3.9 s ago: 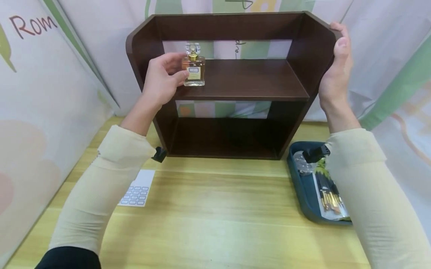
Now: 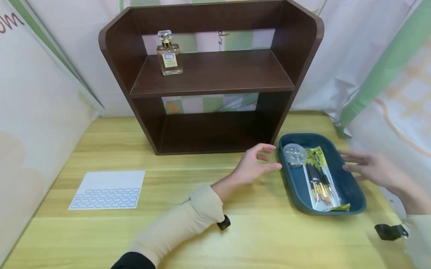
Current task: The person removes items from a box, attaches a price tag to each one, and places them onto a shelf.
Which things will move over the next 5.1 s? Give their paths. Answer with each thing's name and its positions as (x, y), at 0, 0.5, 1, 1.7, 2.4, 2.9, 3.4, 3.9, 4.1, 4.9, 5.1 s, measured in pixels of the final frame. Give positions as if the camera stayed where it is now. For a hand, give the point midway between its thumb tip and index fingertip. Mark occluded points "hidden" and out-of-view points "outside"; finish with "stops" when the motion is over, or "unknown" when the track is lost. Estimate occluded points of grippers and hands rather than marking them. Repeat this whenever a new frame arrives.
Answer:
clear round jar of metal pins: (294, 155) (295, 160) (295, 159) (297, 160) (298, 161) (303, 159) (305, 150) (293, 153) (285, 156) (242, 171) (232, 178)
left hand: (288, 157) (303, 161) (308, 157) (308, 157) (310, 161) (312, 158) (319, 148) (307, 151) (297, 153) (257, 170) (247, 176)

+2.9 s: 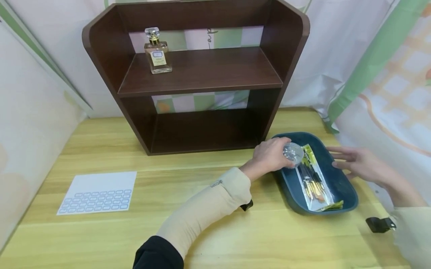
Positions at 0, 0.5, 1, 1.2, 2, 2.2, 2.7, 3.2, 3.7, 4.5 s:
clear round jar of metal pins: (293, 154) (295, 145) (284, 148) (275, 152) (235, 168) (225, 175) (208, 182) (202, 183) (201, 188) (201, 188)
left hand: (302, 153) (308, 143) (297, 146) (287, 148) (249, 166) (240, 172) (223, 179) (218, 182) (211, 179) (97, 189)
right hand: (337, 156) (338, 155) (338, 155) (338, 155) (338, 154) (339, 155) (336, 152) (338, 147) (301, 137) (202, 151)

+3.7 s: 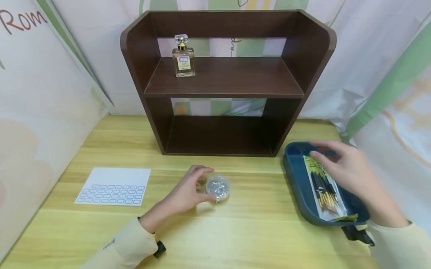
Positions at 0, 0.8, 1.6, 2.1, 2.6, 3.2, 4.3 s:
white sheet of price labels: (113, 186) (113, 186) (115, 186) (127, 185) (145, 180) (151, 181) (151, 184)
left hand: (223, 184) (114, 183) (102, 191) (114, 180) (132, 168) (140, 167) (141, 169)
right hand: (318, 149) (218, 155) (161, 159) (153, 157) (149, 155) (146, 159) (146, 162)

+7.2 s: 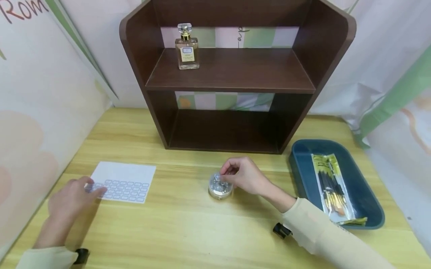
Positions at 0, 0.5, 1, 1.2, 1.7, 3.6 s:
left hand: (108, 185) (136, 170) (193, 175) (207, 176) (226, 183) (232, 184)
right hand: (230, 177) (230, 181) (233, 180) (233, 180) (233, 179) (362, 22)

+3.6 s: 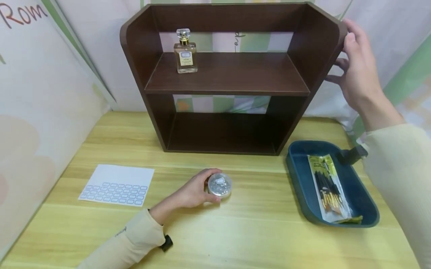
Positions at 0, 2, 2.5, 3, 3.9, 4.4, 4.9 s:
clear round jar of metal pins: (219, 186) (260, 130) (258, 71) (265, 61) stops
small price sticker: (220, 181) (260, 122) (258, 62) (266, 50) stops
left hand: (230, 185) (270, 127) (270, 69) (276, 56) (275, 53) (273, 51) (284, 68)

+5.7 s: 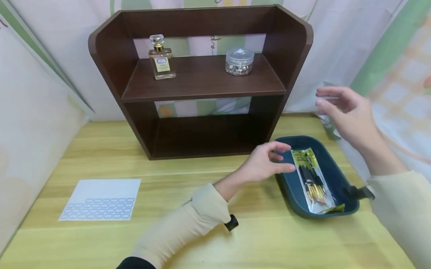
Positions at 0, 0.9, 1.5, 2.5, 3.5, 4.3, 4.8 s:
slim dark pen: (313, 170) hidden hidden (327, 167) (331, 176) (325, 172) (301, 168)
left hand: (302, 157) (329, 161) (327, 160) (336, 169) (337, 167) (330, 161) (309, 161)
right hand: (326, 97) (337, 152) stops

